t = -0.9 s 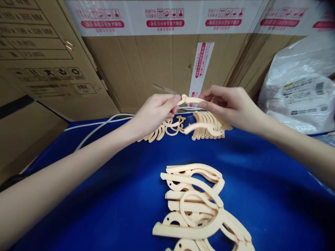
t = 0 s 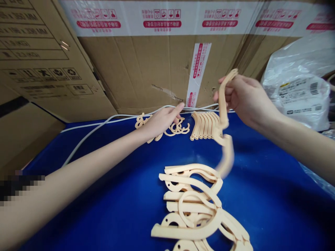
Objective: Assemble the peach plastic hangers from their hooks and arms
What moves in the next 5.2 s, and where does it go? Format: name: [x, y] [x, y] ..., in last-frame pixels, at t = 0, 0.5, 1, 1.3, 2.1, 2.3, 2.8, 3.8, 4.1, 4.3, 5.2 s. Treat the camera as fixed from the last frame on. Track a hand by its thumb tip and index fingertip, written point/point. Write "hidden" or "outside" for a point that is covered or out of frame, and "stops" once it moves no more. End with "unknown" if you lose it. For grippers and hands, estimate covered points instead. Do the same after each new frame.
peach plastic folding hanger: [224, 119] [187, 97] [208, 98] [209, 112] [199, 123] [199, 124] [196, 125] hidden hidden hidden hidden
peach plastic folding hanger: [195, 206] [195, 206] [195, 206] [195, 206] [195, 206] [195, 206] [196, 200] [275, 132] [277, 125] [263, 129] [193, 116]
small peach hanger arm: hidden [173, 114] [149, 116] [141, 125] [142, 129] [142, 129] hidden hidden hidden hidden hidden
left hand: [184, 107]/[179, 122] [179, 104]/[185, 106] [155, 106]/[156, 115] [149, 120]/[144, 122] [164, 184]/[172, 162] [163, 185]/[168, 173] [181, 158]/[178, 160] [150, 112]/[146, 120] [151, 115]/[148, 115] [161, 107]/[156, 110] [185, 141]/[188, 129]
right hand: [221, 84]/[221, 82] [193, 100]/[191, 98] [203, 94]/[200, 102] [209, 113]/[207, 113] [210, 126]/[203, 129] [209, 126]/[202, 130] [187, 158]/[186, 155] [215, 96]/[208, 107] [220, 91]/[205, 93] [227, 85]/[216, 86] [202, 105]/[199, 115]

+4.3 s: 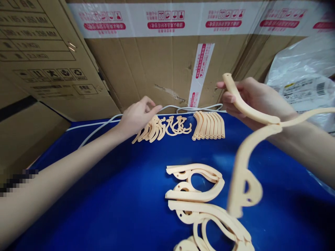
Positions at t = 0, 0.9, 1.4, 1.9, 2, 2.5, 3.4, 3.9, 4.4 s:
peach plastic folding hanger: [267, 129] [195, 116] [190, 117] [191, 119] [190, 119] [198, 106] [231, 112] [203, 101] [203, 114]
long peach hanger arm: hidden [207, 109] [211, 118] [211, 122] [211, 122] [211, 123] [212, 125] [212, 125] hidden
peach plastic hook: hidden hidden hidden hidden hidden [180, 106] [181, 121] [181, 122] [181, 124]
left hand: [164, 106]/[158, 110] [188, 140]/[190, 128] [202, 117]/[201, 114] [201, 118]/[203, 116] [202, 113]/[202, 114] [186, 87]/[181, 105] [186, 115]/[182, 123] [192, 106]/[194, 112] [182, 95]/[179, 97]
right hand: [230, 85]/[219, 86] [205, 105]/[202, 115] [206, 112]/[209, 116] [204, 111]/[205, 109] [205, 110]/[206, 109] [193, 104]/[196, 115] [219, 98]/[212, 103] [211, 103]/[213, 100] [200, 107]/[198, 115]

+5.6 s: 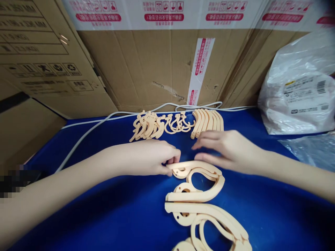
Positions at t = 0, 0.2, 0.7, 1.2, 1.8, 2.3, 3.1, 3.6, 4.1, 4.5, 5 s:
peach plastic folding hanger: [199, 178] [199, 171] [211, 128] [255, 116] [193, 115] [191, 117] [176, 136] [186, 132] [189, 133] [199, 117] [203, 99]
long peach hanger arm: hidden hidden hidden hidden hidden [224, 125] [213, 120] [215, 120] [216, 121] [215, 122] [215, 124]
left hand: [172, 175]/[170, 172] [176, 157]/[178, 160] [175, 96]/[172, 107] [157, 109]/[150, 106] [197, 128]/[205, 111] [193, 135]/[201, 130] [193, 116]/[185, 129] [198, 108]/[198, 117] [201, 108]/[201, 117] [198, 95]/[199, 107] [188, 96]/[184, 115]
right hand: [198, 153]/[195, 150] [188, 161]/[188, 158] [195, 101]/[197, 107] [216, 84]/[212, 90] [206, 110]/[203, 102] [207, 113]/[201, 114] [208, 110]/[211, 109] [212, 111]/[210, 109] [212, 111]/[210, 110] [198, 102]/[196, 116] [208, 104]/[206, 108]

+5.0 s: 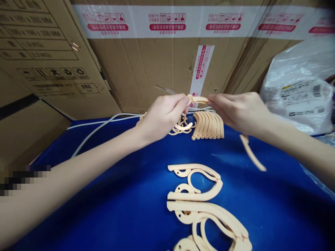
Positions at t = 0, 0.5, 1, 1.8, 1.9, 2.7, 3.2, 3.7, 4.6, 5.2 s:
peach plastic folding hanger: [204, 102] [221, 111] [197, 113] [223, 103] [225, 111] hidden hidden hidden hidden hidden
peach plastic folding hanger: [198, 182] [198, 182] [198, 182] [198, 182] [198, 182] [202, 178] [212, 134] [255, 128] [188, 120] [183, 122]
small peach hanger arm: hidden hidden [185, 132] [155, 115] [154, 119] [154, 125] hidden hidden hidden hidden
left hand: [190, 98]/[186, 116] [188, 105]/[185, 114] [193, 115]/[195, 121] [160, 112]/[155, 116] [161, 114]/[155, 114] [185, 153]/[181, 156] [189, 106]/[184, 119] [154, 107]/[150, 115] [198, 127]/[204, 119] [191, 123]/[194, 119]
right hand: [208, 106]/[207, 110] [230, 94]/[229, 89] [205, 114]/[207, 115] [224, 107]/[224, 107] [225, 114]/[224, 115] [202, 149]/[197, 144] [207, 113]/[202, 111] [217, 101]/[209, 110] [211, 115]/[208, 112] [221, 115]/[225, 117]

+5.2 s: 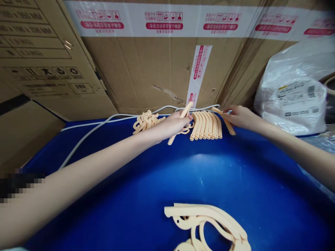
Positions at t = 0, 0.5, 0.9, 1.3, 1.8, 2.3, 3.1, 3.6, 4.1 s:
peach plastic folding hanger: [181, 123] [187, 121] [188, 121] [200, 116] [201, 109] [229, 126] [194, 106] [216, 114] [199, 118]
long peach hanger arm: [226, 120] [219, 123] [218, 124] [219, 125] [219, 128] [219, 128] [219, 128] hidden hidden
left hand: [189, 124]/[192, 120] [197, 122]/[198, 119] [198, 118]/[198, 119] [195, 90]/[189, 109] [188, 108]/[172, 121] [184, 105]/[181, 118] [184, 110]/[187, 113] [168, 109]/[170, 118] [172, 122]/[173, 118]
right hand: [219, 116]/[222, 117] [217, 118]/[214, 114] [217, 118]/[215, 115] [198, 109]/[200, 122] [204, 111]/[202, 113] [208, 104]/[209, 116] [206, 110]/[207, 108] [203, 100]/[201, 110] [204, 116]/[203, 119]

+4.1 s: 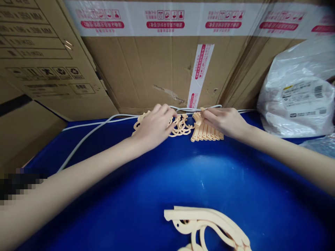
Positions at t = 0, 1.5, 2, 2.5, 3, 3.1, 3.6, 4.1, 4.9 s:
peach plastic folding hanger: [209, 229] [209, 211] [229, 155] [267, 131] [182, 111] [183, 114] [199, 135] [186, 168] [186, 168]
small peach hanger arm: hidden hidden [177, 149] [151, 122] hidden hidden hidden hidden hidden
long peach hanger arm: hidden hidden hidden hidden hidden hidden [214, 127] [216, 118] [210, 122]
left hand: [173, 123]/[174, 119] [183, 191]/[184, 191] [183, 116]/[178, 132] [158, 107]/[153, 113] [193, 128]/[195, 117] [195, 130]/[197, 113] [197, 161]/[201, 147] [176, 112]/[168, 116] [165, 111]/[159, 110]
right hand: [205, 117]/[205, 120] [202, 128]/[197, 129] [198, 124]/[199, 129] [214, 94]/[204, 102] [220, 104]/[227, 97] [212, 113]/[216, 109] [212, 126]/[208, 132] [212, 112]/[209, 110] [206, 113]/[204, 107]

